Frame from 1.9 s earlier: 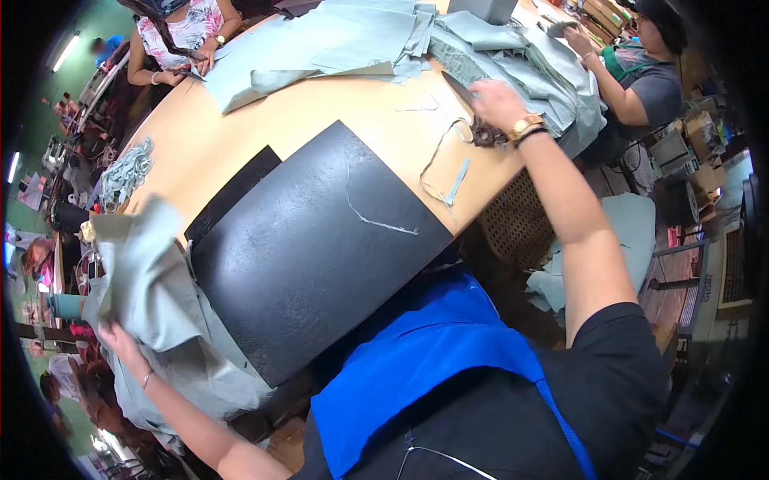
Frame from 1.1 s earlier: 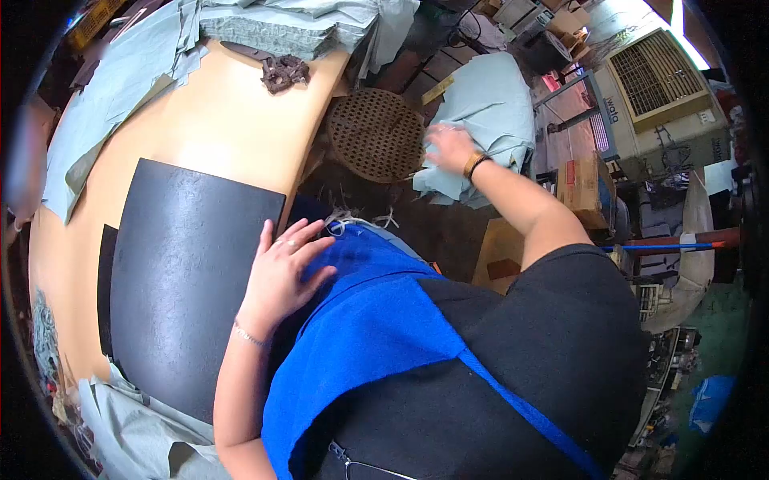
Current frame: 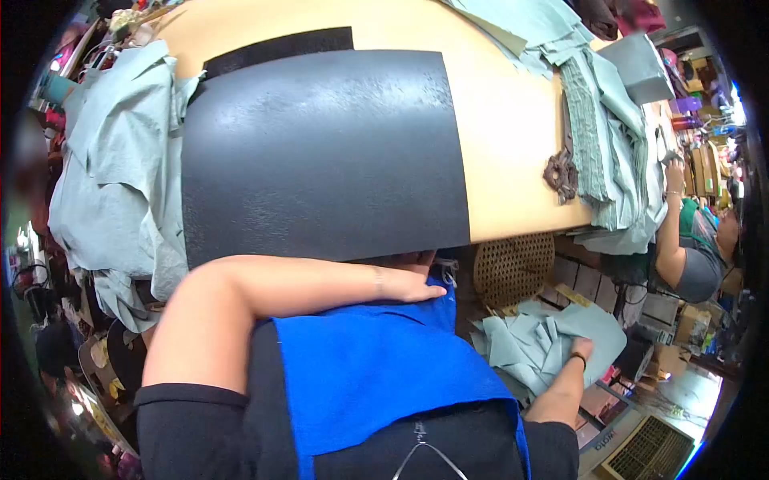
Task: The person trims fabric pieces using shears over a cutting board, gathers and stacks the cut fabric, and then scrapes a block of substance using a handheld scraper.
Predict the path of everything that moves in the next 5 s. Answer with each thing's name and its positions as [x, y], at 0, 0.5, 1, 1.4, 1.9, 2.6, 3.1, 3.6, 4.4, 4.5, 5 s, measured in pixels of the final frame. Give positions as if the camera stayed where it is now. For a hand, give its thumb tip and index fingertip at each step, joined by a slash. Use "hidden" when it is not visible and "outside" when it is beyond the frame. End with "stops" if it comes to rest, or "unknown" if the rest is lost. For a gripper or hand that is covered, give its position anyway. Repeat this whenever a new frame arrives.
large shears with wrapped handles: [564, 156] [564, 156] [564, 156] [564, 156] [560, 159] [556, 165] [450, 182] [461, 179] [445, 264] [440, 285] [427, 275]
pale green U-shaped fabric piece: [550, 346] [675, 248] [240, 125] [274, 140] [304, 49] [323, 97] [336, 115] [264, 135] [258, 124] [258, 126] [253, 150]
left hand: [449, 296]/[432, 253] [475, 302]/[502, 267] [194, 174]/[215, 156] [166, 162]/[143, 132] [311, 78]/[281, 43] [322, 152]/[302, 95] [267, 46]/[262, 43] [145, 92]/[138, 72] [346, 150]/[346, 88] [350, 146]/[346, 86] [349, 175]/[344, 106]
right hand: [580, 339]/[581, 341] [657, 210]/[659, 197] [344, 223]/[338, 215] [445, 178]/[450, 164] [556, 168]/[556, 160] [554, 171]/[556, 177] [455, 203]/[438, 207] [474, 192]/[445, 204] [443, 296]/[436, 303] [453, 323]/[437, 331] [430, 307]/[417, 313]

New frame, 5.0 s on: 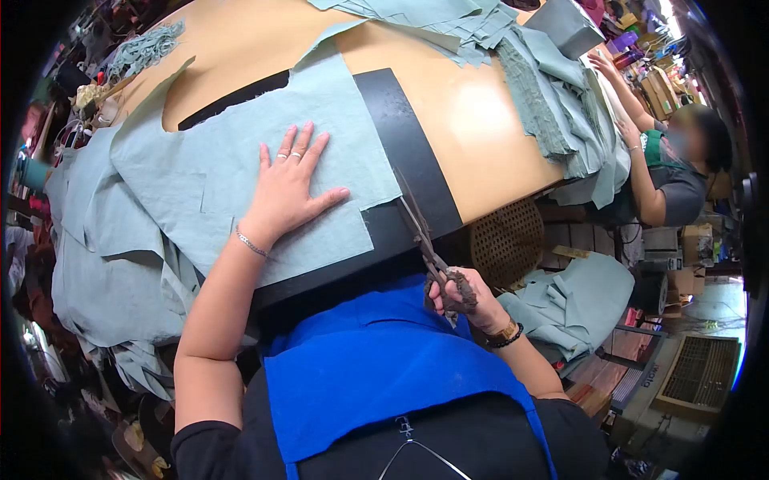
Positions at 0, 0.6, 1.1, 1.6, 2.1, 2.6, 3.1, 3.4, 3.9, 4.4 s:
large shears with wrapped handles: [434, 258] [434, 265] [431, 257] [435, 263] [434, 259] [433, 251] [432, 248] [430, 242] [435, 236] [437, 232]
pale green U-shaped fabric piece: [258, 186] [257, 189] [258, 194] [260, 195] hidden hidden hidden hidden [274, 221] [276, 224]
right hand: [446, 284]/[436, 295] [438, 298]/[437, 302] [437, 289]/[434, 293] [439, 295]/[437, 298] [436, 286]/[432, 291] [437, 276]/[433, 285] [436, 273]/[433, 282] [433, 266]/[430, 274] [434, 260]/[430, 271] [433, 249]/[428, 265]

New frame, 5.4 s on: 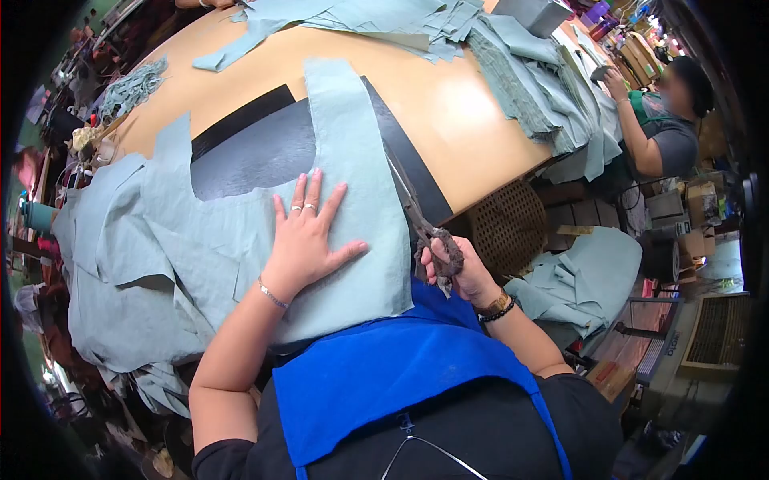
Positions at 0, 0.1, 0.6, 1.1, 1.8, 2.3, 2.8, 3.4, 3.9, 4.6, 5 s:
large shears with wrapped handles: [422, 224] [424, 224] [418, 228] [419, 218] [422, 229] [422, 231] [422, 230] [420, 225] [417, 221] [471, 223] [453, 225]
pale green U-shaped fabric piece: hidden hidden [282, 271] [291, 272] hidden hidden [285, 282] [288, 282] [286, 282] [272, 294] [262, 289]
right hand: [432, 241]/[427, 260] [431, 237]/[426, 258] [423, 253]/[416, 256] [425, 237]/[420, 251] [425, 248]/[422, 259] [424, 251]/[422, 261] [424, 254]/[420, 260] [422, 245]/[416, 253] [420, 237]/[412, 249] [501, 232]/[486, 257] [471, 242]/[474, 253]

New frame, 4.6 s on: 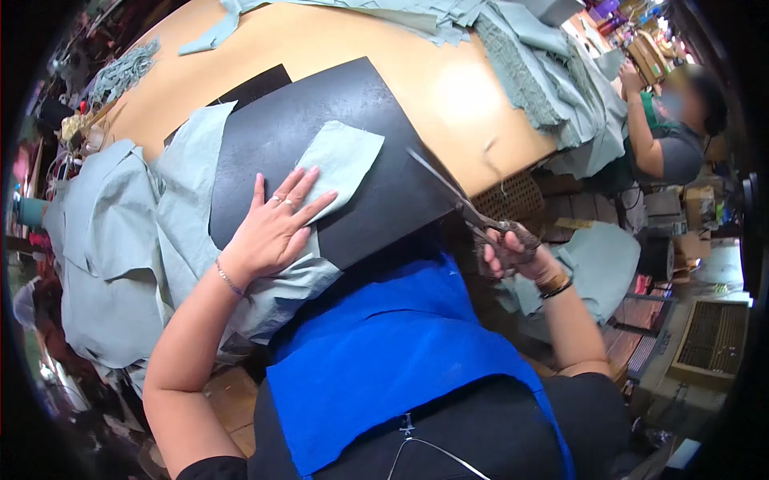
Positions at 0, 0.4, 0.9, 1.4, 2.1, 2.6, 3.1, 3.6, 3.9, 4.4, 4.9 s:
large shears with wrapped handles: [476, 217] [457, 218] [460, 218] [448, 210] [437, 199] [436, 185] [490, 199] [490, 178] [503, 208] [466, 216] [461, 246]
pale green U-shaped fabric piece: [264, 288] [253, 284] [249, 285] [246, 286] [243, 287] [244, 288] [320, 188] [326, 197] [281, 166] [230, 117] [218, 158]
left hand: [305, 230]/[333, 195] [307, 251]/[334, 221] [305, 252]/[335, 222] unknown
right hand: [507, 228]/[489, 253] [476, 237]/[477, 249] [478, 241]/[483, 249] [462, 231]/[468, 241] [454, 219]/[455, 227] [452, 203]/[455, 212] [496, 222]/[486, 232] [487, 204]/[482, 210] [493, 235]/[492, 240] [473, 249]/[474, 255] [478, 274]/[486, 275]

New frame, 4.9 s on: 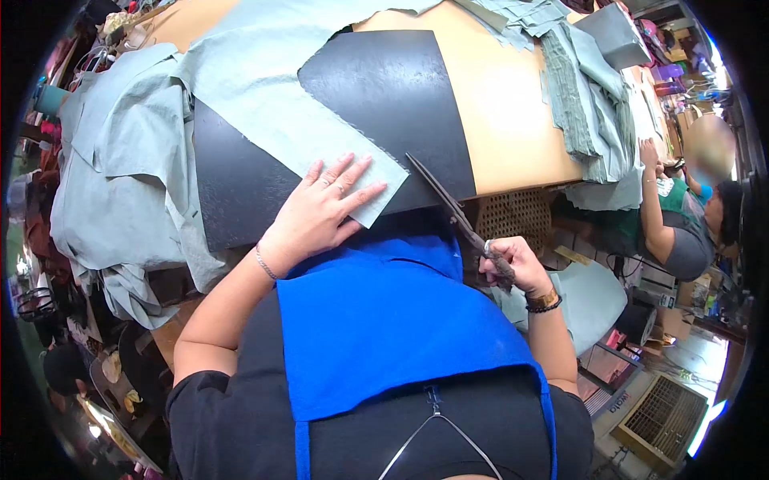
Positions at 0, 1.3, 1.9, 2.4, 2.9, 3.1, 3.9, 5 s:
large shears with wrapped handles: [472, 235] [431, 226] [423, 221] [432, 233] [423, 229] [420, 227] stops
pale green U-shaped fabric piece: [264, 78] [308, 54] [297, 82] [292, 87] [278, 97] [278, 96] [281, 94] hidden
left hand: [357, 226]/[385, 184] [325, 172]/[283, 112] [334, 186]/[293, 131] [308, 147]/[262, 75] [323, 197]/[271, 122] [323, 202]/[268, 120] [329, 209]/[272, 126] unknown
right hand: [481, 266]/[487, 270] [449, 256]/[452, 263] [439, 251]/[442, 258] [461, 262]/[456, 268] [448, 259]/[448, 265] [440, 256]/[443, 262] [436, 257]/[440, 261] [433, 253]/[433, 260]

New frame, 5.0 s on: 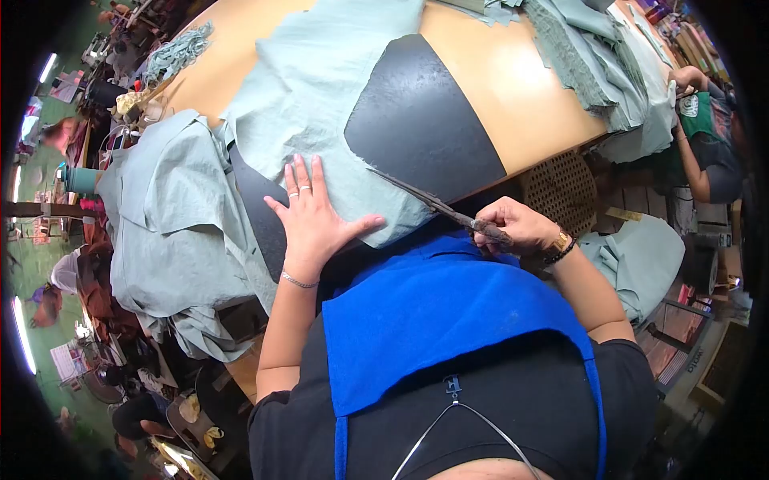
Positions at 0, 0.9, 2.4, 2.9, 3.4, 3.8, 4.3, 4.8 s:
large shears with wrapped handles: [454, 215] [440, 206] [444, 215] [445, 213] [448, 206] [445, 205] [450, 206] [454, 203]
pale green U-shaped fabric piece: hidden [316, 107] [320, 113] [327, 112] [335, 104] [330, 104] [327, 114] [327, 122]
right hand: [474, 238]/[477, 245] [461, 225]/[463, 234] [463, 235]/[463, 243] [459, 234]/[459, 240] [463, 230]/[461, 236] [456, 228]/[455, 233] [459, 225]/[459, 234] [464, 225]/[461, 232]

